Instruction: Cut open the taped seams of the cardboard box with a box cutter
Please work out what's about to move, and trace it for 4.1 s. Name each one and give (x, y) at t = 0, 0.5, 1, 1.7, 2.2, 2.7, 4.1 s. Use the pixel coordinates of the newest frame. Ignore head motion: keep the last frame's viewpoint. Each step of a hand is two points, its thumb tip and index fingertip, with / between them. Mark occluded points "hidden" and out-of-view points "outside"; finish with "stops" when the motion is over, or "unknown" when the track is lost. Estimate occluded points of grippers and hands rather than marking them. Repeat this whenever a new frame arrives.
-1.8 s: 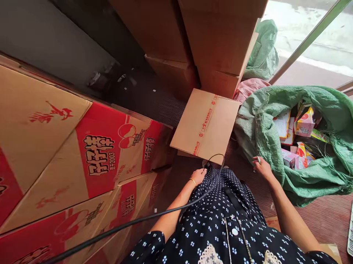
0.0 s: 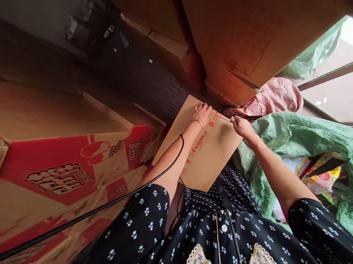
small box cutter: (232, 120) (220, 112) (227, 117) (221, 148) (193, 183) (190, 191) (174, 199)
left hand: (205, 113)/(211, 108) (209, 109)/(211, 111) (207, 108)/(210, 110) (171, 138)/(174, 131) unknown
right hand: (231, 119)/(232, 123) (223, 112)/(225, 114) (232, 120)/(233, 123) (221, 152)/(221, 155) (193, 188)/(195, 188) (189, 196)/(191, 196) (176, 197)/(170, 199)

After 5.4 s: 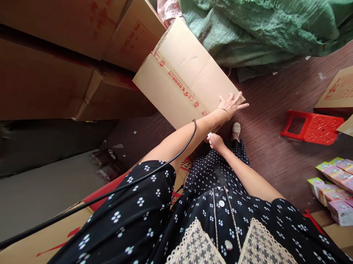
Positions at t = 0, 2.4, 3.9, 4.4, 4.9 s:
small box cutter: hidden (174, 75) hidden (204, 85) (205, 82)
left hand: (233, 114)/(248, 105) (179, 111)/(171, 103) (177, 111)/(168, 102) (194, 105)/(197, 95) (198, 100)/(199, 98)

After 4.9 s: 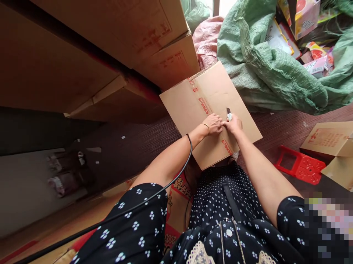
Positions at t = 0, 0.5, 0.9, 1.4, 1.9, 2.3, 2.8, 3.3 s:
small box cutter: (229, 115) (221, 106) (221, 106) (220, 107) (222, 105) (229, 121) (235, 114) (250, 152)
left hand: (221, 129)/(221, 127) (209, 127)/(213, 119) (214, 124)/(214, 122) (216, 121)/(214, 122) (217, 122)/(215, 123) (216, 123)/(213, 124) (214, 123)/(213, 123) (220, 157)/(224, 147)
right hand: (222, 124)/(227, 121) (214, 116)/(220, 111) (217, 115)/(220, 112) (217, 115)/(219, 112) (216, 111)/(219, 110) (228, 119)/(229, 118) (232, 116)/(233, 113) (246, 151)/(244, 154)

